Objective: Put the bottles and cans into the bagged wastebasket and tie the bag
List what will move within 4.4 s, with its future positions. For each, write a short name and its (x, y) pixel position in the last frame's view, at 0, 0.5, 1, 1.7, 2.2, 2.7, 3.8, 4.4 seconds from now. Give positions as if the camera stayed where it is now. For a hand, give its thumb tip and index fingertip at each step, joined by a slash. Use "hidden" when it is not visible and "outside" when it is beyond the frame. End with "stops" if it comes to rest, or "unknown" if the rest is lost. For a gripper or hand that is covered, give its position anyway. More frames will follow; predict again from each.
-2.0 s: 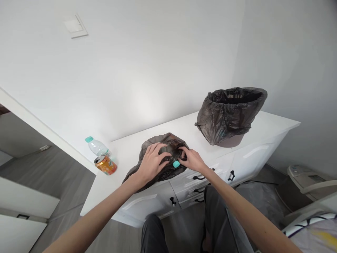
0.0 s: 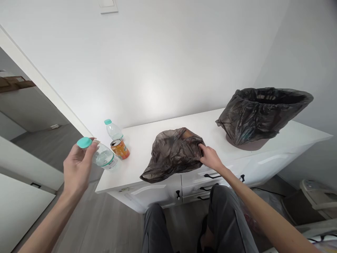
clear plastic bottle with teal cap: (101, 155) (110, 148) (106, 148) stops
orange soda can: hidden hidden hidden hidden (190, 140) hidden (104, 166) (104, 166)
loose dark plastic bag: (174, 153) (173, 153) (173, 152) (177, 147) (179, 150) (180, 150) (178, 154) (190, 160)
left hand: (96, 142)/(94, 139) (107, 134)/(105, 134) (112, 148)/(99, 140) (185, 174)/(189, 166) (181, 150)/(183, 137) unknown
right hand: (201, 156)/(198, 153) (200, 155)/(198, 152) (196, 153)/(194, 150) (184, 140)/(185, 132) (190, 144)/(193, 141) (195, 144)/(189, 144) (194, 160)/(188, 154) (225, 175)/(221, 178)

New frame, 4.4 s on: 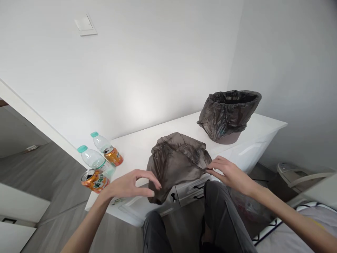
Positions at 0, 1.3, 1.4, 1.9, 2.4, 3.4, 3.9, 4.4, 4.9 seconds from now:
loose dark plastic bag: (176, 162) (166, 161) (164, 163) (167, 168) (170, 167) (165, 155) (157, 166) (161, 169) (166, 163)
left hand: (152, 182)/(153, 179) (132, 152)/(130, 149) (139, 161)/(135, 152) (149, 180)/(151, 164) (140, 187)/(147, 184) (140, 185)/(142, 169) (138, 197)/(139, 177) (135, 190)/(132, 170) (165, 174)/(168, 159)
right hand: (206, 170)/(204, 173) (206, 152)/(213, 136) (196, 157)/(196, 140) (169, 163)/(171, 153) (181, 207)/(165, 182) (138, 177)/(132, 161) (169, 149)/(170, 144) (140, 195)/(136, 178) (164, 172)/(166, 149)

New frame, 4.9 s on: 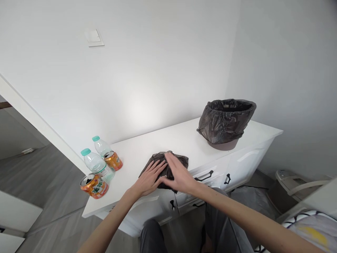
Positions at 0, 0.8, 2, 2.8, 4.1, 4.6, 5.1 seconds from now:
loose dark plastic bag: (166, 167) (164, 167) (157, 162) (173, 139) (186, 125) (187, 129) (187, 129)
left hand: (165, 179)/(168, 164) (157, 165)/(156, 158) (163, 168)/(164, 159) (159, 161)/(157, 157) (162, 151)/(160, 146) (161, 155)/(158, 149) (157, 166)/(154, 157)
right hand: (164, 177)/(166, 154) (166, 166)/(158, 158) (173, 161)/(169, 153) (177, 146)/(177, 141) (184, 137)/(187, 132) (184, 150)/(186, 143) (203, 158)/(198, 155)

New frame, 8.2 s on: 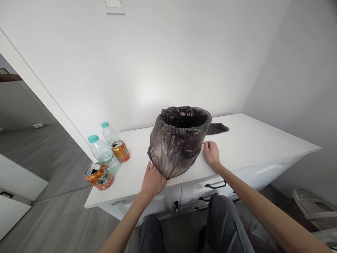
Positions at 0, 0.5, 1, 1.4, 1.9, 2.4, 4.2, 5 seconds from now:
clear plastic bottle with teal cap: (112, 136) (112, 136) (112, 136) (115, 134) (160, 74) (179, 113) (175, 126) (175, 126)
clear plastic bottle with teal cap: (104, 155) (104, 155) (104, 155) (104, 155) (104, 155) (104, 155) (104, 155) (97, 81)
right hand: (205, 142)/(202, 145) (200, 149)/(199, 145) (200, 148)/(200, 144) (199, 148)/(199, 143) (199, 147)/(199, 143) (199, 147)/(199, 143) (198, 148)/(199, 144) (198, 149)/(198, 145)

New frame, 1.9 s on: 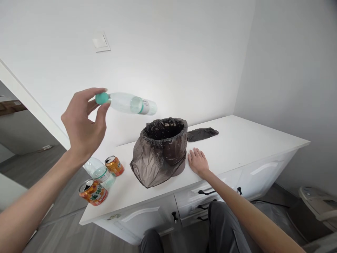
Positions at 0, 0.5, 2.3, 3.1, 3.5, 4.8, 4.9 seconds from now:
clear plastic bottle with teal cap: (129, 104) (154, 131) (158, 140) stops
clear plastic bottle with teal cap: (100, 173) (100, 173) (100, 173) (76, 121) (163, 116) hidden hidden
left hand: (110, 106)/(107, 94) (152, 124)/(156, 119) (102, 147)/(97, 138) (52, 125)/(33, 107) (154, 110)/(156, 98) unknown

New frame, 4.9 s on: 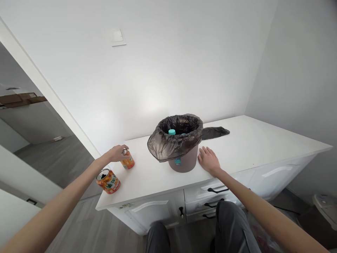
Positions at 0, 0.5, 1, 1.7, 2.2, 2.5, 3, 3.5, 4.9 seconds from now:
orange soda can: (127, 160) (144, 111) (185, 120) hidden hidden hidden hidden hidden hidden
orange soda can: (108, 181) (108, 181) (108, 181) (108, 181) (108, 183) (100, 159) (157, 117) (175, 122) (173, 129)
left hand: (131, 155)/(128, 151) (139, 110)/(131, 98) (185, 117)/(183, 105) (145, 128)/(147, 122) (110, 182)/(106, 170) (104, 167)/(92, 155) (164, 119)/(152, 106) (181, 126)/(177, 113) (140, 176)/(136, 169)

